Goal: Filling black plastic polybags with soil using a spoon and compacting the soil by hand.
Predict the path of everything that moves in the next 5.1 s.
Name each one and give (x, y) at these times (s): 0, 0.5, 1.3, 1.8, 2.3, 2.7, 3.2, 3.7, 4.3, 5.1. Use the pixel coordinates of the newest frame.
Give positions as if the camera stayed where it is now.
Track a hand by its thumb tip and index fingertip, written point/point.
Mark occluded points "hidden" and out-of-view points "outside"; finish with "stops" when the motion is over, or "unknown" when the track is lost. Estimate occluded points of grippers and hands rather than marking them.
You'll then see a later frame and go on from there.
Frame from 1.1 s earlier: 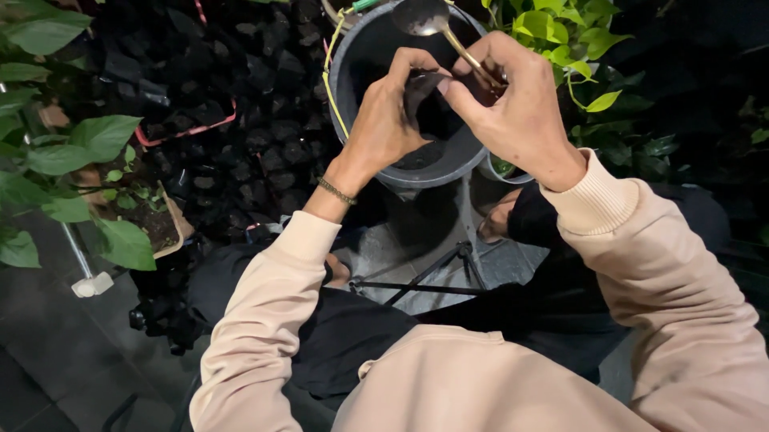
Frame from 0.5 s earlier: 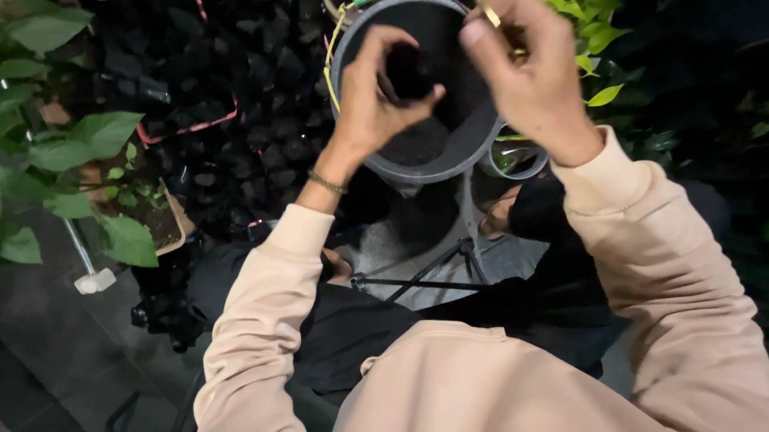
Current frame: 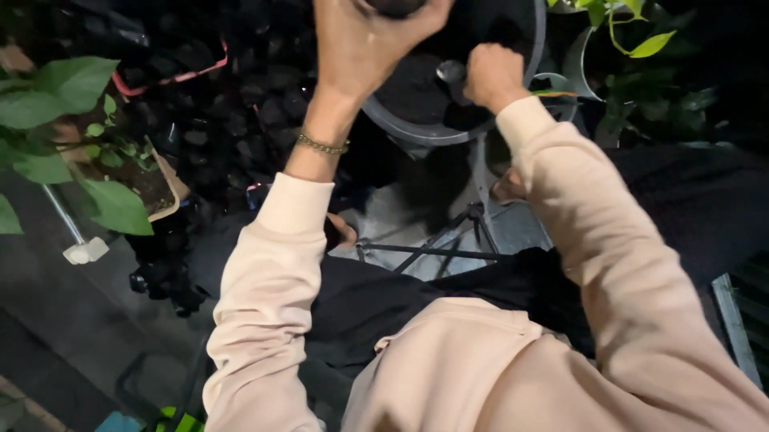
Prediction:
small black polybag: hidden hidden (440, 17) (459, 26) (450, 13) (443, 2) (447, 14) (450, 18) (471, 30) (472, 38)
metal spoon: (464, 74) (449, 66) (583, 4) (503, 11) outside outside outside outside outside outside
right hand: (473, 82)/(478, 70) (452, 73)/(446, 68) (607, 3)/outside (527, 10)/(520, 13) outside outside/(555, 12) outside/(536, 17) outside/(536, 10) (503, 6)/outside (507, 2)/(529, 11)

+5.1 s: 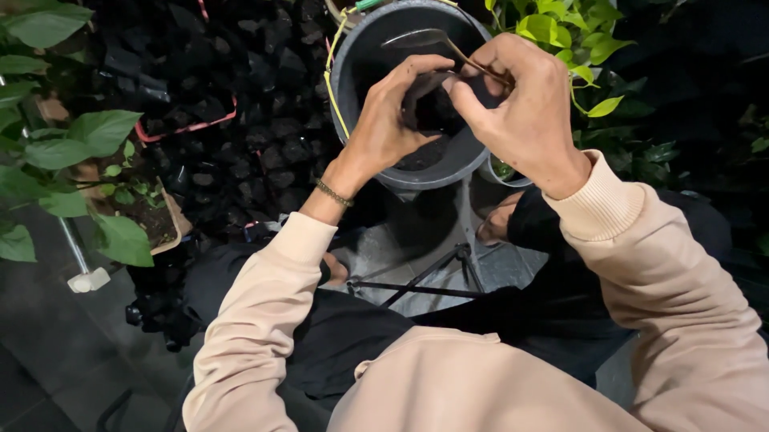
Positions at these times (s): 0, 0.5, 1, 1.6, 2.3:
small black polybag: (433, 104) (387, 55) (379, 56) (391, 53) (415, 82)
metal spoon: (454, 48) (472, 25) (474, 66) (476, 101) (510, 78)
left hand: (452, 125)/(450, 66) (423, 67)/(391, 22) (416, 53)/(375, 33) (419, 57)/(381, 16) (435, 102)/(422, 56)
right hand: (458, 78)/(475, 85) (495, 45)/(487, 42) (441, 151)/(453, 136) (487, 105)/(477, 99) (532, 72)/(523, 68)

